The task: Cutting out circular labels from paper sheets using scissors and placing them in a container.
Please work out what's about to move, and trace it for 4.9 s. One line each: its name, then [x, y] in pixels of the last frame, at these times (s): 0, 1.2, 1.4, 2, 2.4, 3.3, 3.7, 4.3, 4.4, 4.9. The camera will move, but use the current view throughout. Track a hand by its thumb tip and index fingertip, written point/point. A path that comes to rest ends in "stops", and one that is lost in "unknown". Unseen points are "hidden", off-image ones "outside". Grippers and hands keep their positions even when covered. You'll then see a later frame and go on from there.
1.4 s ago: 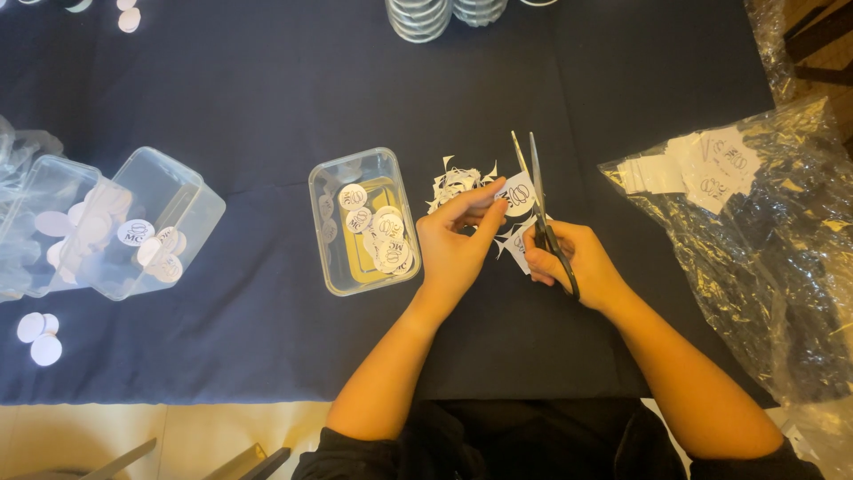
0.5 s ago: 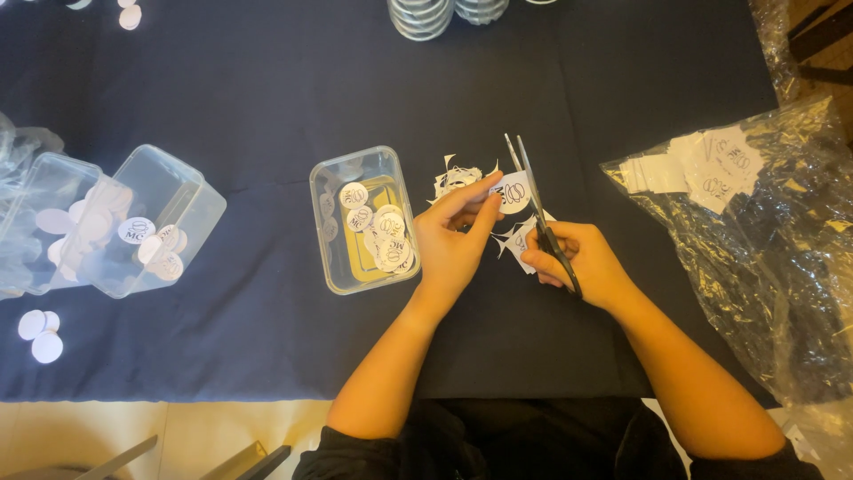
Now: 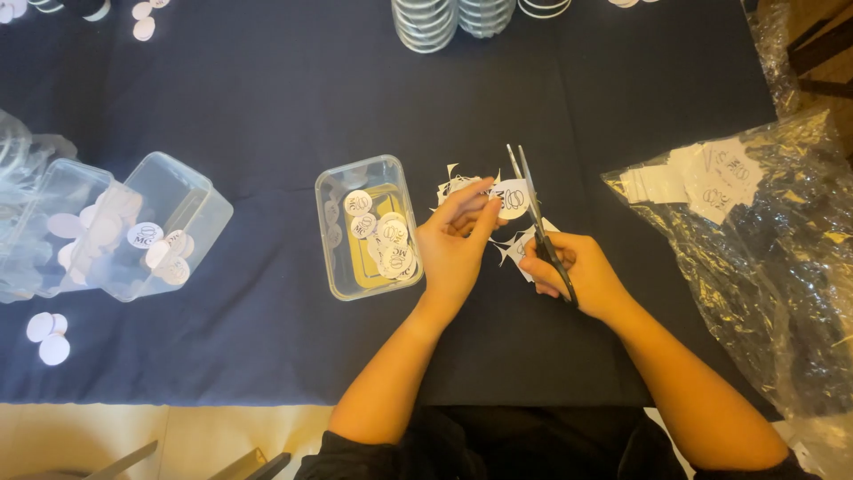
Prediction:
left hand: [497, 205]/[489, 178] [510, 209]/[496, 176] [510, 209]/[496, 177] [510, 209]/[496, 177] [512, 211]/[500, 179] [516, 216]/[503, 184] stops

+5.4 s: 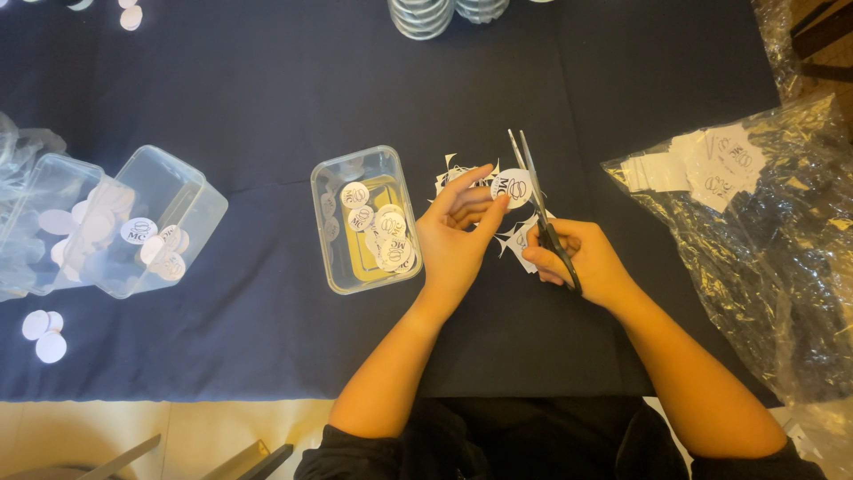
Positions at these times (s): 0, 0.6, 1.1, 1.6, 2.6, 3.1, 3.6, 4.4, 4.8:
left hand: [505, 201]/[487, 166] [500, 195]/[488, 168] [506, 198]/[494, 171] stops
right hand: [522, 252]/[527, 253] [521, 253]/[527, 255] [523, 248]/[523, 251] [525, 247]/[525, 252] [526, 250]/[532, 254] [534, 250]/[538, 252] stops

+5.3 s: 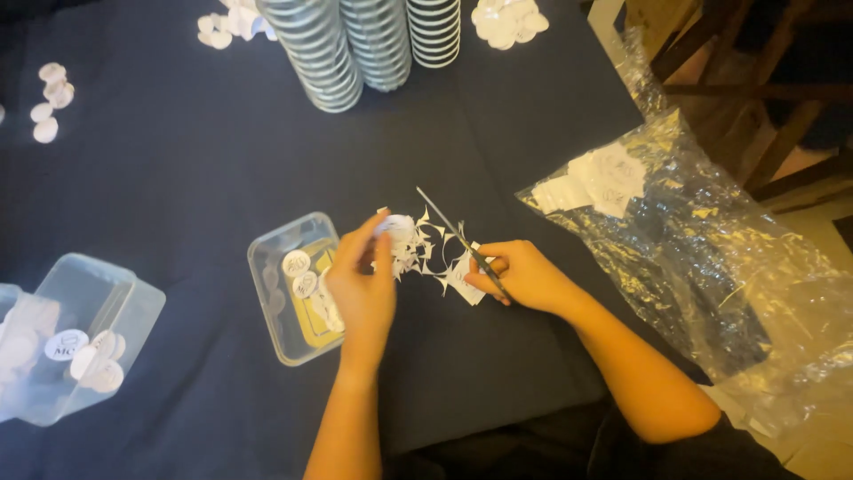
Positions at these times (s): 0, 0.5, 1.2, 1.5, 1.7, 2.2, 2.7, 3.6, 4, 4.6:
black-handled scissors: [469, 248] [460, 237] [461, 243] [469, 235] [481, 224] [500, 220] [500, 218] [458, 258] [459, 260] [465, 256]
white paper MC label: [396, 232] [309, 252] [322, 256] [326, 254] [332, 253] [314, 267] [295, 281] stops
white paper MC label: [465, 280] [465, 280] [465, 280] [473, 282] [472, 276] [471, 266] [464, 268] [400, 222] [423, 230] [438, 241]
left hand: [383, 237]/[384, 215] [296, 243]/[307, 236] [310, 250]/[319, 245] [314, 251]/[321, 241] [315, 244]/[312, 227] [298, 251]/[300, 235] [468, 267]/[461, 253] [397, 243]/[376, 220] [422, 247]/[400, 226] [443, 256]/[431, 248]
right hand: [469, 282]/[475, 280] [470, 273]/[470, 237] [488, 268]/[474, 235] [493, 265]/[484, 236] [485, 261]/[489, 230] [475, 250]/[488, 233] [469, 257]/[484, 238] [451, 299]/[449, 284] stops

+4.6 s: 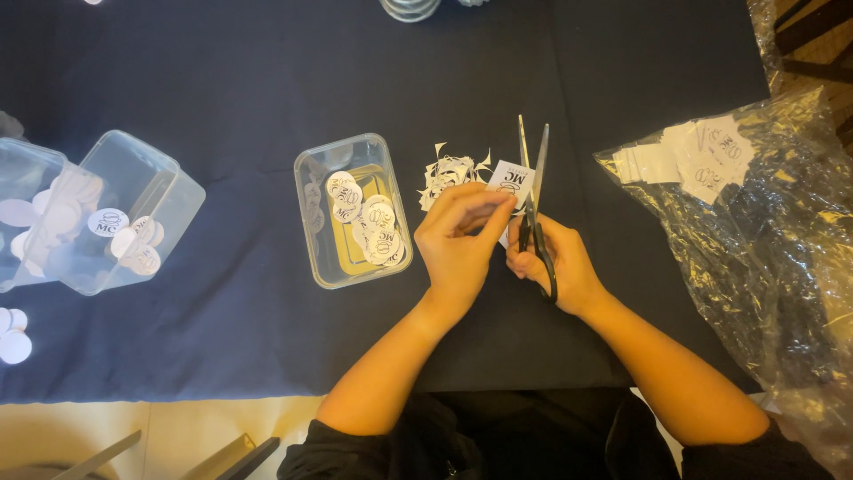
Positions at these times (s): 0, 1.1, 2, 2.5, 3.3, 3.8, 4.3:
left hand: [513, 202]/[503, 190] [509, 199]/[497, 190] [508, 198]/[494, 175] [510, 198]/[498, 175] [501, 194]/[488, 169] [504, 195]/[495, 173] [506, 199]/[497, 174]

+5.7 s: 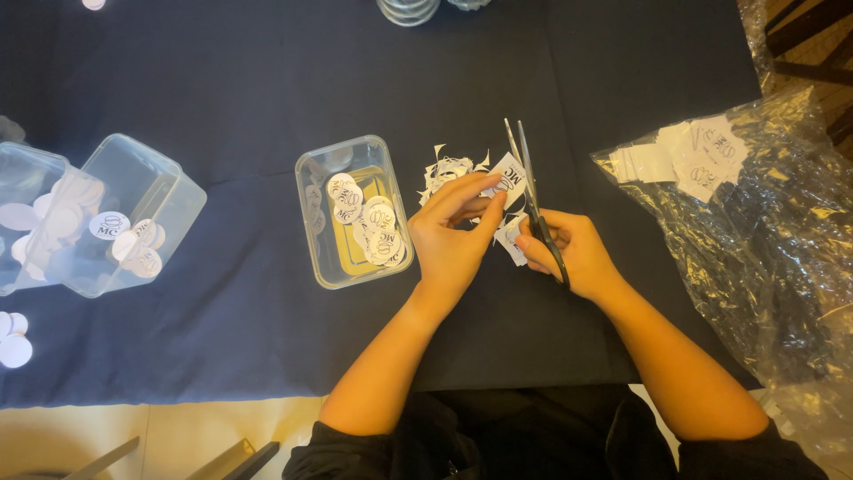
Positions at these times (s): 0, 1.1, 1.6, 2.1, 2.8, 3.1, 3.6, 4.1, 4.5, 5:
left hand: [504, 197]/[495, 175] [495, 190]/[485, 166] [494, 188]/[477, 158] [496, 191]/[477, 161] [496, 192]/[478, 161] [495, 192]/[478, 163] [491, 188]/[473, 158] [495, 186]/[481, 166] [500, 193]/[480, 166] [507, 200]/[487, 170]

